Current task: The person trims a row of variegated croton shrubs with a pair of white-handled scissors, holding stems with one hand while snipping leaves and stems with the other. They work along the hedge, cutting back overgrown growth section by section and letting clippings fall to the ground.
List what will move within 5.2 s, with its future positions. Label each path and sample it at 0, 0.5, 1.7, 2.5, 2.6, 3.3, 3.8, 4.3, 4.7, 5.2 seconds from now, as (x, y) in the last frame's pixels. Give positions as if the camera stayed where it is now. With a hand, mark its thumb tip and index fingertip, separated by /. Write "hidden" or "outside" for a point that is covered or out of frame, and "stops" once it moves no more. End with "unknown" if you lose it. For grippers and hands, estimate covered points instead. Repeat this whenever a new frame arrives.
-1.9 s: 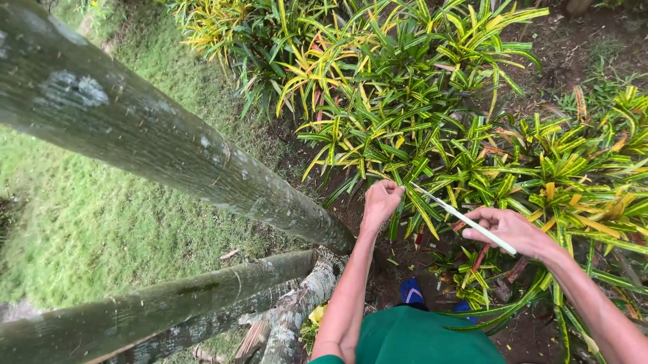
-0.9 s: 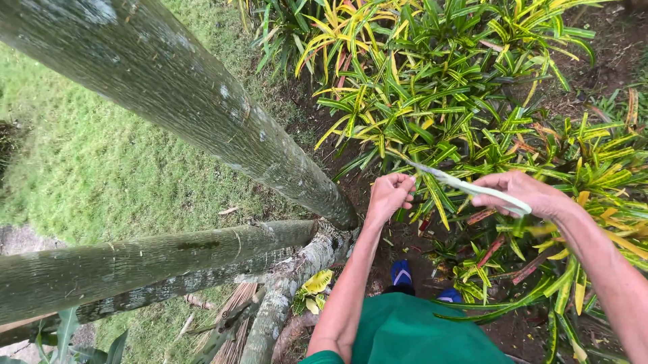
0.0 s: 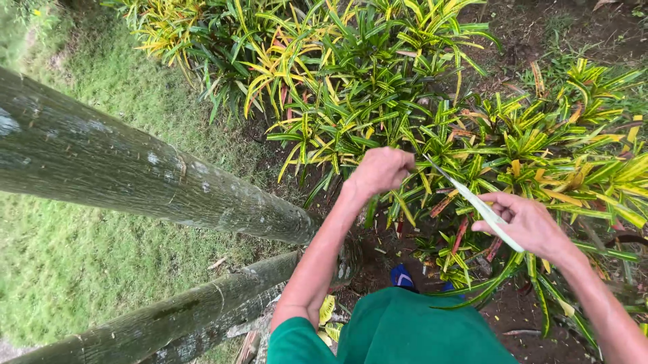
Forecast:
white-handled scissors: (474, 201) (444, 186) (476, 185) (487, 211) (485, 210) (457, 229) (440, 218) (476, 200) (461, 221) (438, 221)
left hand: (400, 173)/(409, 171) (397, 150)/(402, 147) (403, 156)/(402, 148) (416, 175)/(411, 174) (410, 186)/(398, 180) (403, 188)/(401, 189) (405, 183)/(401, 191) (398, 183)/(386, 182) (405, 195)/(397, 195) (393, 181)/(390, 189)
right hand: (471, 227)/(479, 201) (446, 224)/(461, 186) (472, 221)/(488, 189) (484, 243)/(498, 214) (482, 242)/(495, 214) (460, 245)/(456, 238) (449, 232)/(438, 232) (482, 216)/(474, 215) (466, 238)/(460, 237) (453, 230)/(434, 234)

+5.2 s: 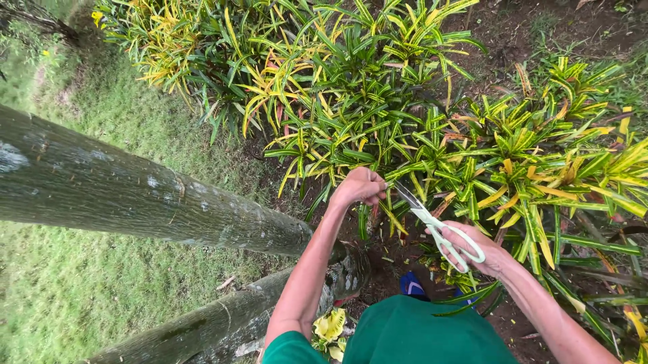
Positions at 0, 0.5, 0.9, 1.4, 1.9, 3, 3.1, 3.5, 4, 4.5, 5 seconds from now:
white-handled scissors: (429, 219) (426, 215) (426, 214) (468, 195) (431, 171) (459, 157) (462, 162) (473, 177) (495, 170) (500, 136) (484, 134)
left hand: (384, 184)/(382, 192) (387, 181)/(387, 188) (390, 184)/(390, 189) (395, 128)/(397, 121) (395, 121)/(392, 126) (397, 143)/(400, 139) (402, 140)/(411, 139) (425, 149)/(416, 154) (440, 134)/(439, 128) (438, 122)/(447, 120) (440, 120)/(445, 120)
right hand: (444, 228)/(427, 233) (440, 224)/(422, 228) (432, 229)/(424, 228) (481, 209)/(464, 213) (441, 174)/(425, 185) (462, 166)/(454, 172) (464, 172)/(456, 176) (478, 188)/(468, 194) (494, 192)/(500, 175) (514, 164)/(520, 130) (499, 159)/(500, 131)

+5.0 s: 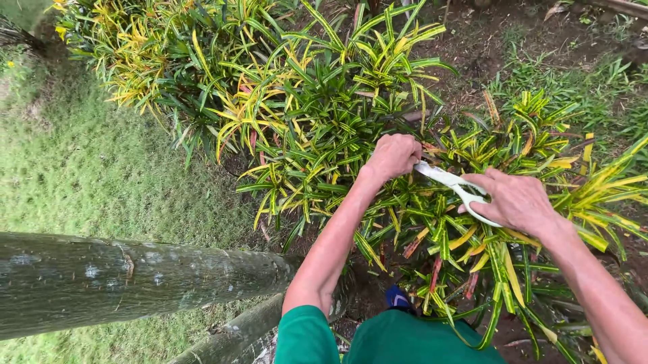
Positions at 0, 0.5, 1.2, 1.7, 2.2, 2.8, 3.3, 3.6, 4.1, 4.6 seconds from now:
white-handled scissors: (451, 180) (490, 183) (489, 209) (481, 196) (508, 193) (504, 209) (493, 203) (495, 200) (504, 214) (496, 211)
left hand: (409, 159)/(414, 158) (410, 166)/(424, 157) (425, 180)/(412, 172) (436, 165)/(441, 165) (419, 155)/(429, 146) (446, 165)/(448, 165) (447, 168)/(450, 166) (458, 163)/(443, 161) (445, 174)/(442, 171) (441, 173)/(446, 172)
right hand: (465, 207)/(466, 176) (495, 222)/(513, 186) (495, 247)/(508, 210) (490, 233)/(497, 193) (513, 234)/(533, 195) (512, 246)/(526, 211) (501, 235)/(507, 204) (500, 238)/(514, 205) (510, 251)/(527, 217) (501, 250)/(517, 214)

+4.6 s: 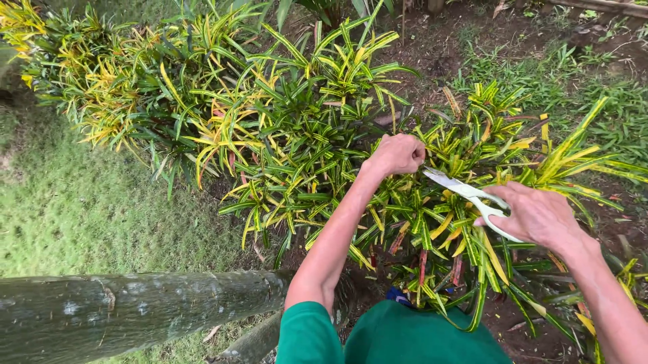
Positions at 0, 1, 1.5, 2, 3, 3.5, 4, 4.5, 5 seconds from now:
white-handled scissors: (467, 191) (475, 194) (463, 187) (357, 174) (338, 168) (318, 179) (309, 164) (319, 155) (339, 170)
left hand: (412, 163)/(417, 162) (431, 176)/(433, 173) (334, 149)/(332, 143) (310, 157)/(316, 152) (305, 144)/(306, 143) (272, 166)/(271, 162) (285, 155)/(291, 153) (281, 145)/(287, 146) (291, 156)/(292, 151)
right hand: (476, 227)/(487, 191) (492, 225)/(496, 191) (476, 222)/(485, 184) (367, 202)/(376, 167) (341, 188)/(352, 170) (324, 204)/(334, 178) (321, 186)/(324, 157) (329, 175)/(332, 152) (342, 181)/(345, 181)

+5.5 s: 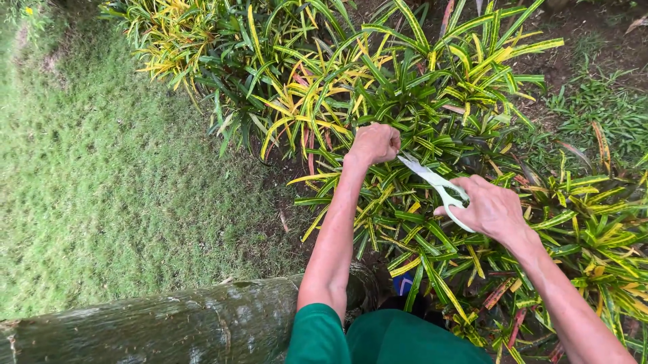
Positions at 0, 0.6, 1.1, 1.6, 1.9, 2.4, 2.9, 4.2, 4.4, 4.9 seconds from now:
white-handled scissors: (435, 180) (445, 176) (447, 185) (435, 181) (439, 178) (462, 166) (452, 160) (457, 194) (450, 193) (498, 179)
left hand: (388, 151)/(395, 149) (383, 133)/(389, 128) (387, 153)/(386, 157) (393, 157)/(385, 164) (391, 155)/(392, 158) (409, 136)/(411, 133) (415, 135)/(417, 135) (405, 162)/(401, 167) (409, 161)/(407, 165) (397, 149)/(396, 154)
right hand: (436, 214)/(455, 185) (440, 202)/(455, 185) (448, 195)/(452, 203) (438, 190)/(439, 197) (441, 193)/(442, 193) (461, 202)/(483, 171) (455, 193)/(471, 161) (468, 201)/(452, 210) (461, 202)/(447, 208) (503, 195)/(493, 196)

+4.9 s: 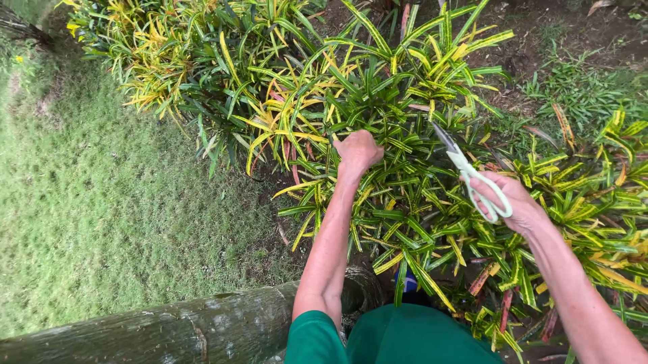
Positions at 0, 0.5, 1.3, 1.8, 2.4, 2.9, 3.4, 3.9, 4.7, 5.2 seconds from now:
white-handled scissors: (465, 167) (466, 185) (466, 193) (444, 187) (440, 184) (472, 179) (445, 187) (439, 185) (455, 199) (429, 202)
left hand: (370, 151)/(370, 156) (401, 146)/(409, 148) (400, 168)/(410, 167) (409, 152)/(410, 149) (411, 156)/(411, 154) (413, 174)/(420, 171) (412, 161)/(408, 162) (413, 157)/(413, 159) (398, 179)/(398, 168) (396, 171)/(396, 172)
right hand: (471, 181)/(464, 183) (465, 204)/(467, 196) (462, 214)/(473, 200) (435, 214)/(455, 191) (433, 206)/(449, 190) (463, 203)/(477, 191) (440, 218)/(460, 193) (431, 213)/(450, 189) (448, 225)/(460, 206) (425, 233)/(445, 209)

